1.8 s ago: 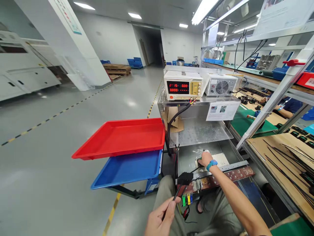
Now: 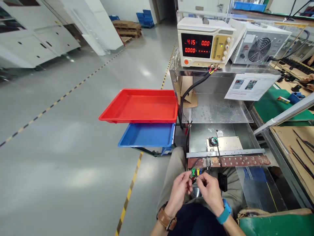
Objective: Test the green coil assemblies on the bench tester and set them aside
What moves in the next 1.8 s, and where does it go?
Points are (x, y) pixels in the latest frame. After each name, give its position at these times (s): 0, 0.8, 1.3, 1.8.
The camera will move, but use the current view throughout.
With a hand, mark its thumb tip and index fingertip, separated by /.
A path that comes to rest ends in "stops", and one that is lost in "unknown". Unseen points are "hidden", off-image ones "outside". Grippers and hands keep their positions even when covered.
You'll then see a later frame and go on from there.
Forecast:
right hand: (197, 178)/(197, 185) (198, 173)/(196, 178) (199, 172)/(198, 178) (198, 171)/(199, 179)

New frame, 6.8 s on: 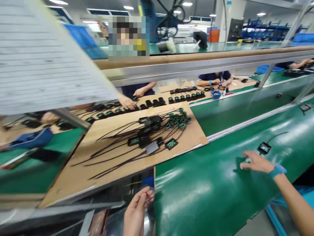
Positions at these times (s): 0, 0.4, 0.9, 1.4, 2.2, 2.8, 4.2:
green coil assembly with black box and cable: (245, 164) outside hidden hidden hidden hidden hidden
left hand: (149, 192)/(149, 189) outside/(155, 228) unknown

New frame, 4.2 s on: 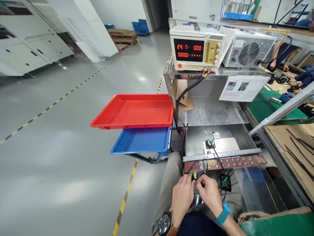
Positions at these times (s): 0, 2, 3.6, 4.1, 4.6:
green coil assembly with black box and cable: (210, 142) (211, 143) (257, 135) outside outside
left hand: (191, 180)/(193, 177) (188, 178)/(187, 173) unknown
right hand: (199, 181)/(198, 187) (196, 179)/(196, 183) (265, 136)/(263, 134) outside outside

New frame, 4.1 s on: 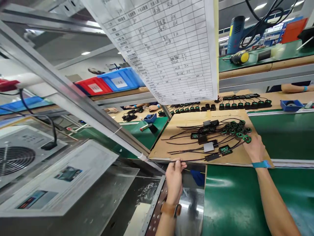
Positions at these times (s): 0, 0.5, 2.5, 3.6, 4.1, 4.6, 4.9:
green coil assembly with black box and cable: hidden outside (255, 216) outside outside outside outside
left hand: (179, 159)/(179, 161) (213, 157)/(200, 151) (205, 201)/(211, 196) unknown
right hand: (243, 139)/(246, 136) (241, 144)/(245, 137) (259, 224)/(254, 217) outside outside unknown

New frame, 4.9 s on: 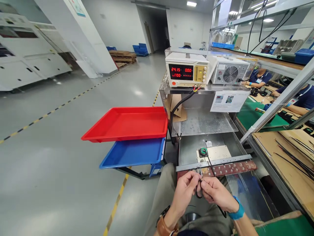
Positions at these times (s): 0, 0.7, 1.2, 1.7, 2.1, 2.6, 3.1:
left hand: (198, 175)/(199, 179) (193, 190)/(194, 194) (187, 196)/(182, 205) (179, 185)/(180, 186) (182, 192)/(187, 185) (180, 191)/(186, 185) (179, 191)/(185, 186)
right hand: (203, 182)/(201, 192) (198, 194)/(200, 201) (192, 208)/(190, 209) (187, 189)/(188, 196) (187, 188)/(187, 193) stops

